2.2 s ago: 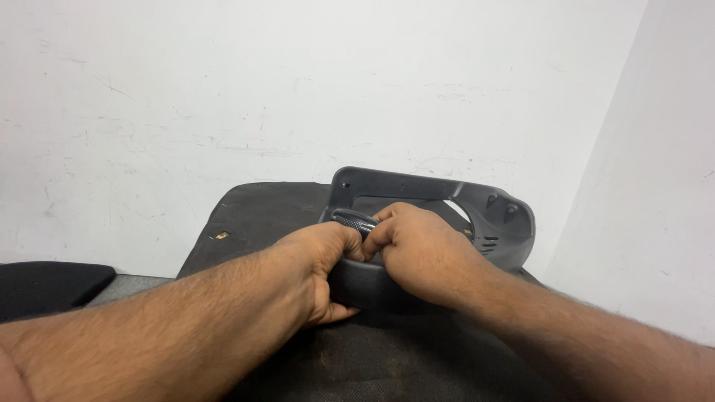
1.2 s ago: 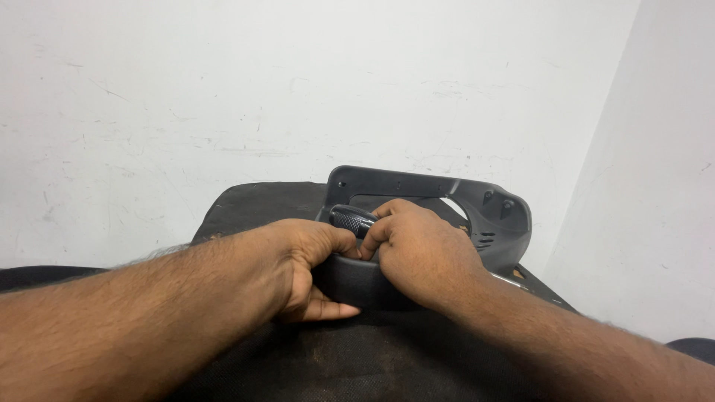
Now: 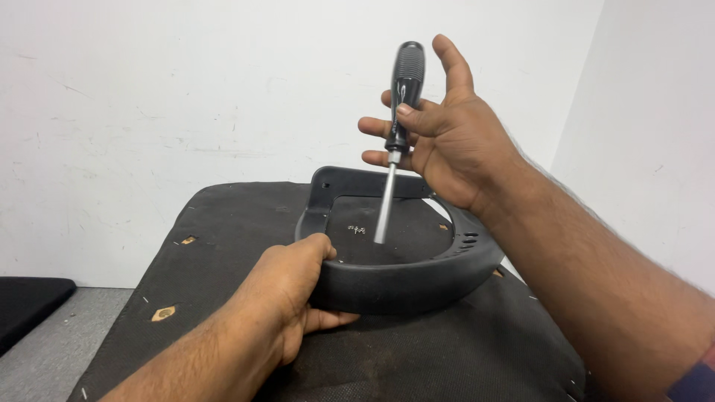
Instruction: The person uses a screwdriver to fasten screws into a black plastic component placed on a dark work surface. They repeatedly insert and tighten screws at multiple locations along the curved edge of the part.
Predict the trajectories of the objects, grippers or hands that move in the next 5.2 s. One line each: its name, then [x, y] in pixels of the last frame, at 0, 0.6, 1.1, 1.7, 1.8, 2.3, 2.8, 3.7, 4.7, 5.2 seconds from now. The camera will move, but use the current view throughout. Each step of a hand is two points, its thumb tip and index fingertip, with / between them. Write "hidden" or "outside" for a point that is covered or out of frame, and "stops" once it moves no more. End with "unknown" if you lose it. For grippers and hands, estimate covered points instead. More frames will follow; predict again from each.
black-handled screwdriver: [398, 136] [377, 153] [377, 159] [385, 165] [383, 168] [380, 164] [378, 161] [373, 159] stops
right hand: [402, 112]/[442, 46] [379, 125]/[421, 54] [376, 133]/[424, 69] [388, 144]/[431, 78] [394, 145]/[426, 78] [391, 141]/[420, 69] [384, 143]/[418, 65] [372, 139]/[419, 62] [372, 137]/[409, 62] [372, 137]/[408, 62]

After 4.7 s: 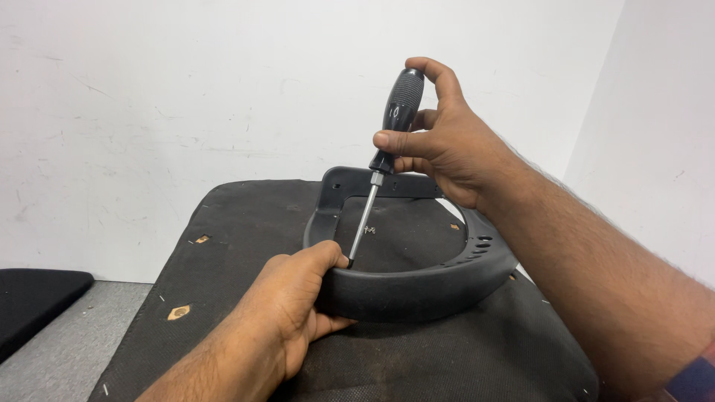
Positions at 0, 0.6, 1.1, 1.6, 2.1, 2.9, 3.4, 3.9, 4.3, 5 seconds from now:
black-handled screwdriver: [383, 161] [382, 162] [390, 169] [396, 173] [395, 171] [395, 172] [397, 174] [397, 175] [386, 172] [391, 170]
left hand: [339, 256]/[349, 282] [326, 250]/[341, 284] [328, 251]/[343, 282] [329, 252]/[344, 282] [328, 251]/[345, 282] [328, 252]/[344, 280] [326, 252]/[341, 284] [329, 251]/[345, 283] [326, 256]/[341, 283] [332, 255]/[346, 284]
right hand: [385, 139]/[422, 64] [385, 138]/[421, 64] [392, 149]/[430, 76] [401, 153]/[447, 82] [404, 156]/[450, 83] [396, 155]/[454, 75] [402, 159]/[454, 85] [406, 151]/[449, 83] [386, 153]/[430, 81] [384, 147]/[428, 83]

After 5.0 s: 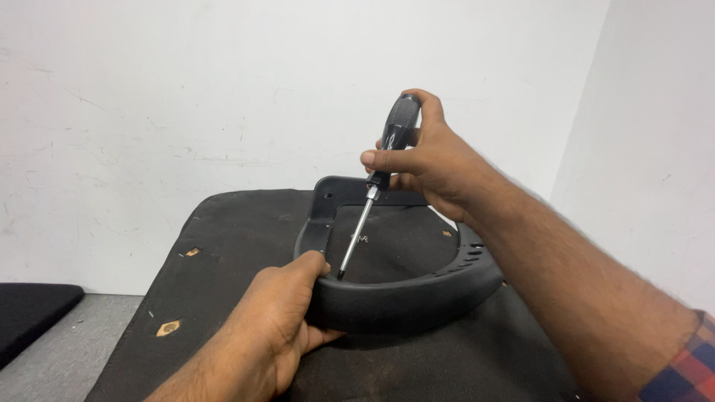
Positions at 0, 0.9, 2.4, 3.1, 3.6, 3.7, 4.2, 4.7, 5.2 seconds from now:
right hand: [370, 157]/[413, 94] [393, 150]/[420, 89] [387, 152]/[420, 78] [387, 153]/[424, 77] [382, 153]/[420, 71] [384, 155]/[418, 70] [384, 159]/[421, 75] [392, 155]/[424, 79] [386, 153]/[426, 83]

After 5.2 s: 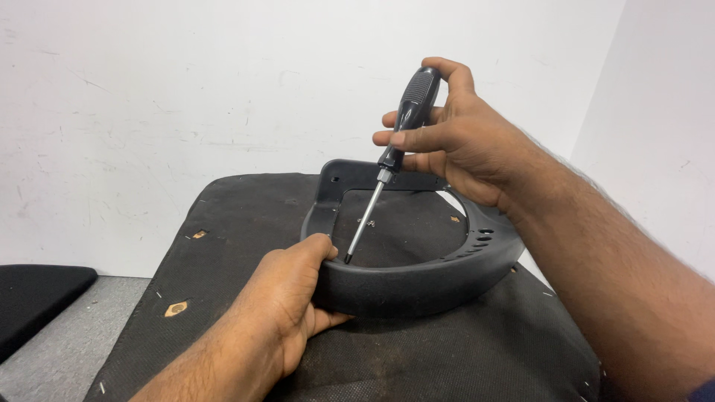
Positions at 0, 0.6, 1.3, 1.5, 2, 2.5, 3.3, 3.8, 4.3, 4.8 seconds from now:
right hand: [398, 134]/[442, 61] [397, 139]/[435, 50] [399, 138]/[444, 59] [398, 137]/[445, 60] [387, 134]/[434, 59] [380, 135]/[435, 49] [390, 137]/[428, 48] [398, 136]/[435, 56] [397, 140]/[433, 48] [391, 139]/[434, 54]

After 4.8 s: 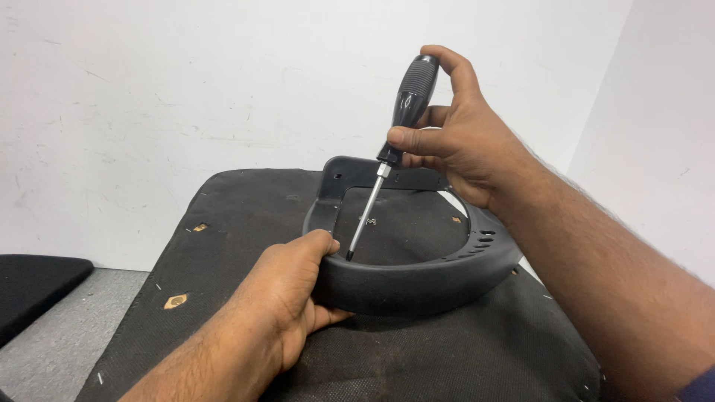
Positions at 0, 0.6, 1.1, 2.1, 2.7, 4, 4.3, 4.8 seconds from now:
black-handled screwdriver: [391, 153] [392, 156] [394, 156] [459, 139] [479, 238] [365, 184] [356, 198] [352, 200]
black plastic chair armrest: [409, 271] [409, 271] [408, 273] [406, 276] [401, 259] [378, 275] [381, 275] [384, 276]
left hand: [330, 241]/[341, 268] [330, 242]/[345, 272] [329, 241]/[346, 272] [325, 245]/[340, 270] [285, 206]/[286, 240] [300, 220]/[277, 269] [303, 220]/[272, 275] [311, 219]/[295, 265]
right hand: [395, 136]/[439, 52] [396, 136]/[442, 60] [396, 139]/[448, 55] [444, 146]/[481, 47] [464, 275]/[433, 249] [368, 212]/[363, 195] [362, 225]/[364, 208] [366, 221]/[363, 204]

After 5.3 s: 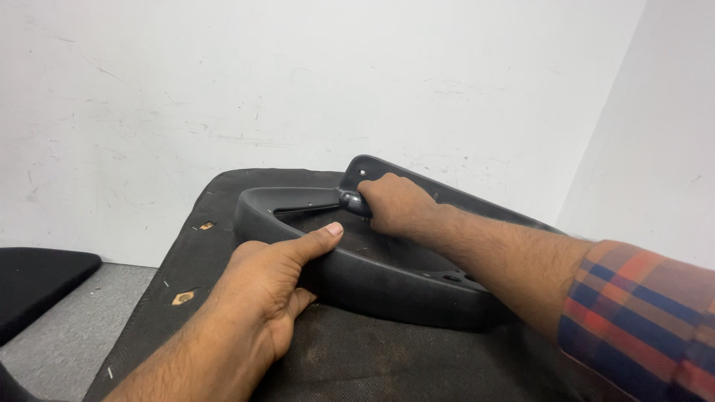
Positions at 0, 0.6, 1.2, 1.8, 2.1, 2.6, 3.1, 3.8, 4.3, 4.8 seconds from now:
black-handled screwdriver: [357, 203] [358, 202] [361, 206] [368, 195] [379, 179] [383, 230] [377, 209] [389, 222] [384, 218] [388, 224]
left hand: [328, 228]/[307, 267] [326, 226]/[310, 264] [323, 227]/[309, 266] [326, 229]/[306, 263] [307, 232]/[270, 267] [339, 227]/[327, 262] [343, 229]/[325, 257] [329, 234]/[317, 266] [329, 238]/[313, 278] [331, 233]/[318, 275]
right hand: [377, 219]/[373, 208] [374, 220]/[372, 206] [377, 220]/[375, 210] [386, 211]/[382, 198] [373, 202]/[377, 185] [361, 235]/[370, 222] [353, 237]/[367, 224] [353, 247]/[355, 234] [352, 251]/[351, 231] [354, 250]/[348, 234]

